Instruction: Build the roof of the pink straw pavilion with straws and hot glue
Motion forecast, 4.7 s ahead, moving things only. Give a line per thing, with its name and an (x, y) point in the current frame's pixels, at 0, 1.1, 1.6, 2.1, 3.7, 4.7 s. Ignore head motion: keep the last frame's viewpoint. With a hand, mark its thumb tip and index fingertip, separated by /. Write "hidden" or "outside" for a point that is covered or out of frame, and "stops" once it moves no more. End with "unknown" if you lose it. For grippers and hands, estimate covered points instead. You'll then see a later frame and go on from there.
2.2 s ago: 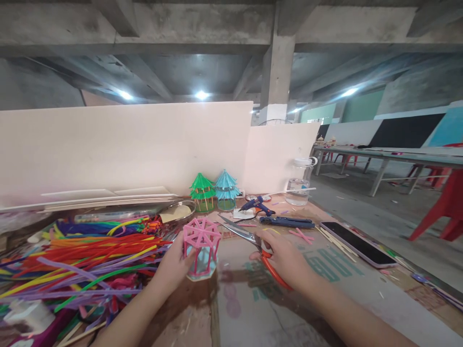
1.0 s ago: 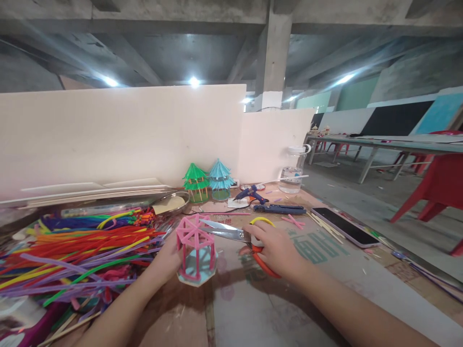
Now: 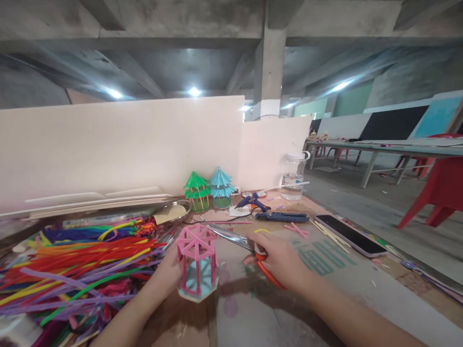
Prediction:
pink straw pavilion: (198, 262) (192, 257) (195, 254) (192, 248) (196, 254) (199, 257)
left hand: (198, 249)/(206, 238) (186, 279)/(195, 243) (195, 268)/(196, 241) (202, 252)/(200, 227) (204, 251)/(207, 238) (205, 249)/(205, 232)
right hand: (244, 252)/(243, 243) (251, 248)/(250, 239) (251, 246)/(249, 235) (242, 259)/(243, 245) (245, 259)/(246, 249) (243, 256)/(243, 246)

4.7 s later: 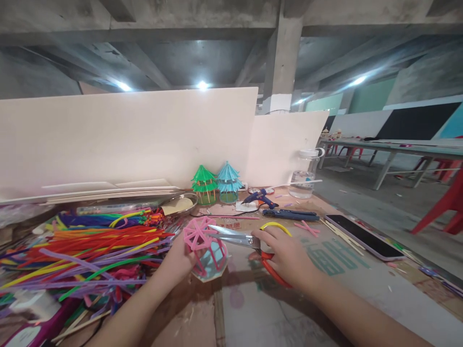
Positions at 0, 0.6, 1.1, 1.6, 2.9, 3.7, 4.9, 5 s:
left hand: (212, 242)/(212, 225) (214, 243)/(216, 240) stops
right hand: (249, 251)/(250, 241) (250, 253)/(251, 248) (248, 252)/(252, 245) (248, 257)/(251, 251) (248, 255)/(251, 246) (249, 255)/(251, 246) (251, 247)/(252, 235) (253, 245)/(253, 234)

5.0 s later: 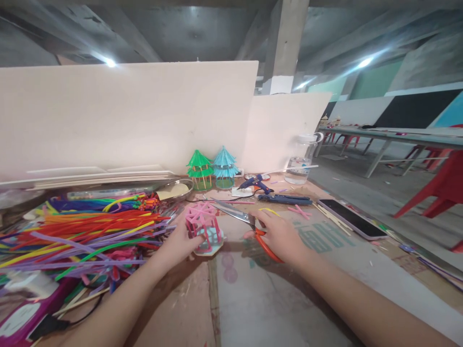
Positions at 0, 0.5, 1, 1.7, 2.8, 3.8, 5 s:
pink straw pavilion: (204, 227) (203, 223) (201, 220) (199, 219) (210, 231) (211, 233) (211, 235)
left hand: (208, 233)/(205, 215) (206, 227)/(201, 209) (206, 226)/(200, 207) (204, 225)/(198, 208) (207, 227)/(206, 213) (209, 228)/(206, 217) (208, 224)/(207, 221)
right hand: (246, 228)/(246, 218) (241, 235)/(244, 222) (240, 237)/(244, 226) (242, 235)/(245, 224) (243, 229)/(246, 217) stops

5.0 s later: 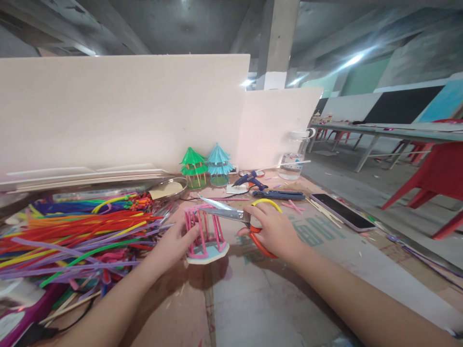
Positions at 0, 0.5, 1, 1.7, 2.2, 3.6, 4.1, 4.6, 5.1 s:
pink straw pavilion: (205, 234) (205, 236) (203, 238) (205, 238) (204, 232) (205, 233) (201, 224) stops
scissors with orange and yellow handles: (245, 217) (246, 214) (248, 214) (248, 214) (255, 211) (253, 213) (257, 205) (244, 214) (243, 216)
left hand: (202, 223)/(201, 220) (204, 223)/(205, 223) (205, 224)/(206, 226) (207, 225)/(209, 229) (203, 228)/(199, 216) (204, 242)/(204, 220) (201, 225)/(198, 208) (202, 224)/(198, 209) (201, 225)/(190, 206)
right hand: (236, 226)/(240, 211) (238, 225)/(241, 209) (239, 226)/(242, 207) (241, 228)/(244, 211) (253, 218)/(251, 204) (255, 221)/(251, 211) (247, 213)/(251, 199) (237, 225)/(241, 210) (235, 230)/(238, 210)

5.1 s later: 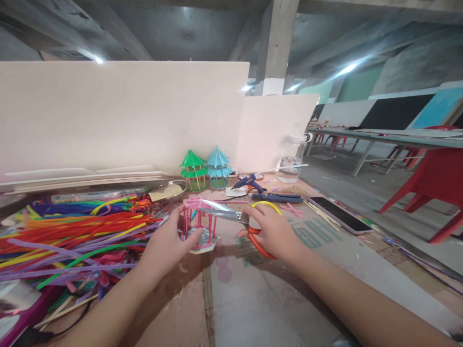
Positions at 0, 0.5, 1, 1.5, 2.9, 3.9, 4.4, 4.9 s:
pink straw pavilion: (200, 225) (198, 223) (197, 221) (193, 214) (192, 216) (194, 221) (204, 229) (204, 235)
left hand: (200, 227)/(190, 208) (200, 224)/(190, 209) (199, 226)/(186, 207) (193, 225)/(177, 205) (193, 225)/(181, 207) (195, 225)/(183, 207) (201, 240)/(202, 219) (203, 248)/(204, 223)
right hand: (234, 232)/(238, 212) (238, 226)/(241, 210) (238, 228)/(240, 214) (234, 233)/(237, 217) (236, 238)/(237, 222) (242, 226)/(239, 213) stops

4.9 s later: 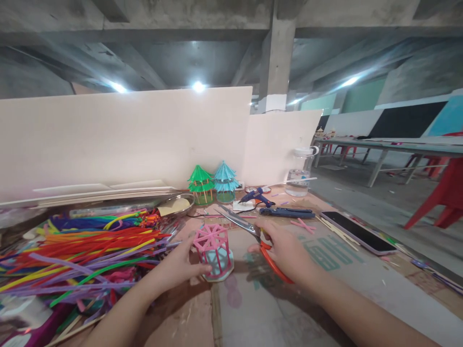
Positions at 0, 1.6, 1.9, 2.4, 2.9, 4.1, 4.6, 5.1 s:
pink straw pavilion: (213, 252) (209, 240) (210, 235) (207, 231) (206, 232) (214, 240) (214, 239) (205, 235)
left hand: (212, 266)/(213, 239) (208, 254)/(208, 230) (209, 248)/(206, 222) (211, 247)/(204, 220) (211, 244)/(204, 222) (211, 244)/(209, 226) (212, 244)/(209, 225) (207, 240)/(200, 223)
right hand: (252, 243)/(250, 229) (250, 245)/(249, 231) (246, 248)/(248, 232) (245, 248)/(248, 236) (248, 246)/(250, 234) (249, 242)/(246, 227) (248, 243)/(249, 232) (257, 232)/(257, 220)

